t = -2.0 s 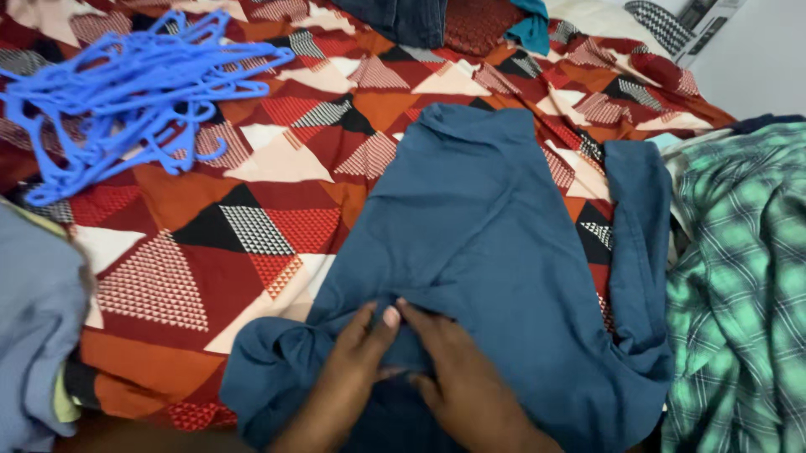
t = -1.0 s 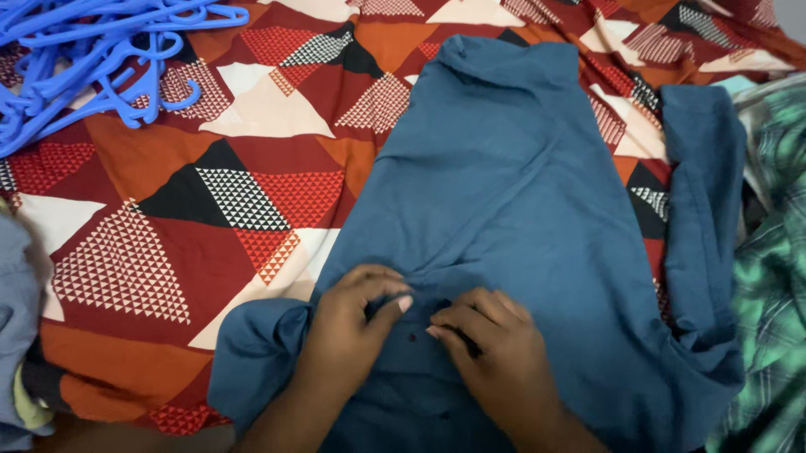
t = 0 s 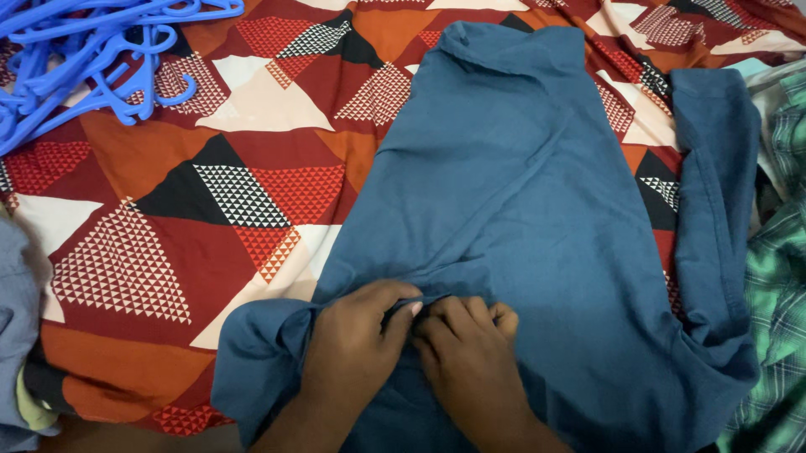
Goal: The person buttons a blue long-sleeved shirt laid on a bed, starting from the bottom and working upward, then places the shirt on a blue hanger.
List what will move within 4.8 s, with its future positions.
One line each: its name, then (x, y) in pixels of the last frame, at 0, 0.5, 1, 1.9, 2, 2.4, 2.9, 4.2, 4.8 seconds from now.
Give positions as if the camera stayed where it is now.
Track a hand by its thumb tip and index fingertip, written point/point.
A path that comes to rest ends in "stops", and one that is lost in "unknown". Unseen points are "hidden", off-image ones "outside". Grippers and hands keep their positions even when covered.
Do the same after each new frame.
left hand: (416, 300)/(411, 289) (412, 302)/(411, 292) (419, 316)/(420, 308) (419, 321)/(422, 312) (420, 325)/(423, 314) (423, 326)/(425, 312) (425, 326)/(425, 308) (416, 320)/(411, 303) (419, 331)/(407, 322)
right hand: (417, 342)/(420, 327) (429, 337)/(429, 328) (426, 326)/(438, 322) (427, 330)/(435, 311) (430, 331)/(435, 313) (432, 322)/(440, 310) (433, 319)/(436, 314) (427, 326)/(429, 314) (431, 327)/(433, 314)

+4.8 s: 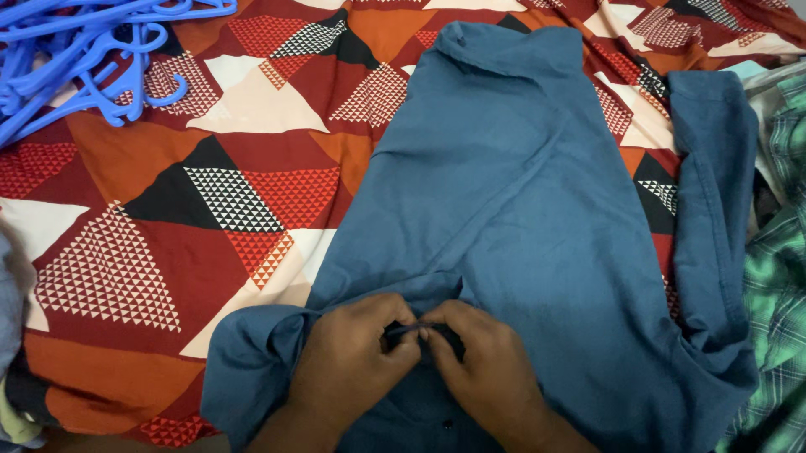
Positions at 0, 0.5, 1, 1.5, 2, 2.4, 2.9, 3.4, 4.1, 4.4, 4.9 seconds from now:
left hand: (415, 336)/(403, 327) (418, 332)/(420, 315) (420, 331)/(420, 319) (417, 323)/(423, 323) (421, 339)/(419, 320) (413, 319)/(419, 308) (418, 325)/(425, 312) (417, 327)/(422, 324) (419, 331)/(424, 322) (414, 335)/(422, 321) (416, 322)/(412, 310)
right hand: (427, 332)/(429, 318) (434, 325)/(438, 311) (436, 331)/(432, 323) (439, 327)/(434, 317) (438, 331)/(431, 318) (440, 331)/(435, 329) (441, 330)/(430, 324) (434, 335)/(432, 323) (443, 331)/(434, 323) (440, 333)/(433, 328) (427, 348)/(438, 330)

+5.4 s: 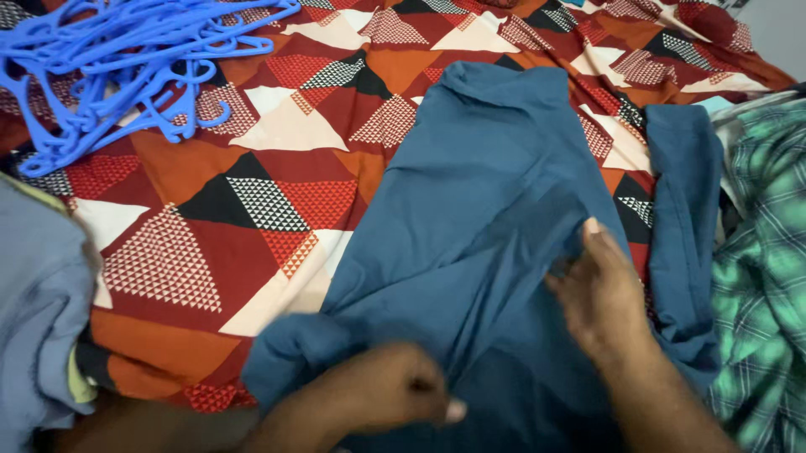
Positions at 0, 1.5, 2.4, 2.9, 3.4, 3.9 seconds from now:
blue long-sleeved shirt: (497, 277) (506, 284) (340, 418) hidden (357, 408) outside
left hand: (455, 419)/(423, 417) (383, 363)/(377, 363) unknown
right hand: (589, 230)/(566, 223) (477, 436)/(461, 395) outside/(406, 447) unknown

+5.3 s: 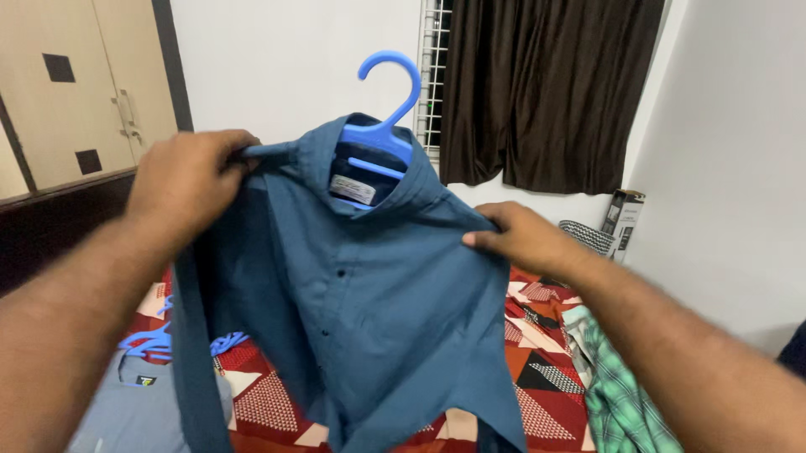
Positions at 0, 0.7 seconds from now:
blue long-sleeved shirt: (353, 315) (377, 305)
blue plastic hanger: (378, 136) (381, 77)
left hand: (252, 170)/(257, 149) (263, 133)/(253, 115)
right hand: (462, 244)/(457, 233) (498, 163)/(503, 156)

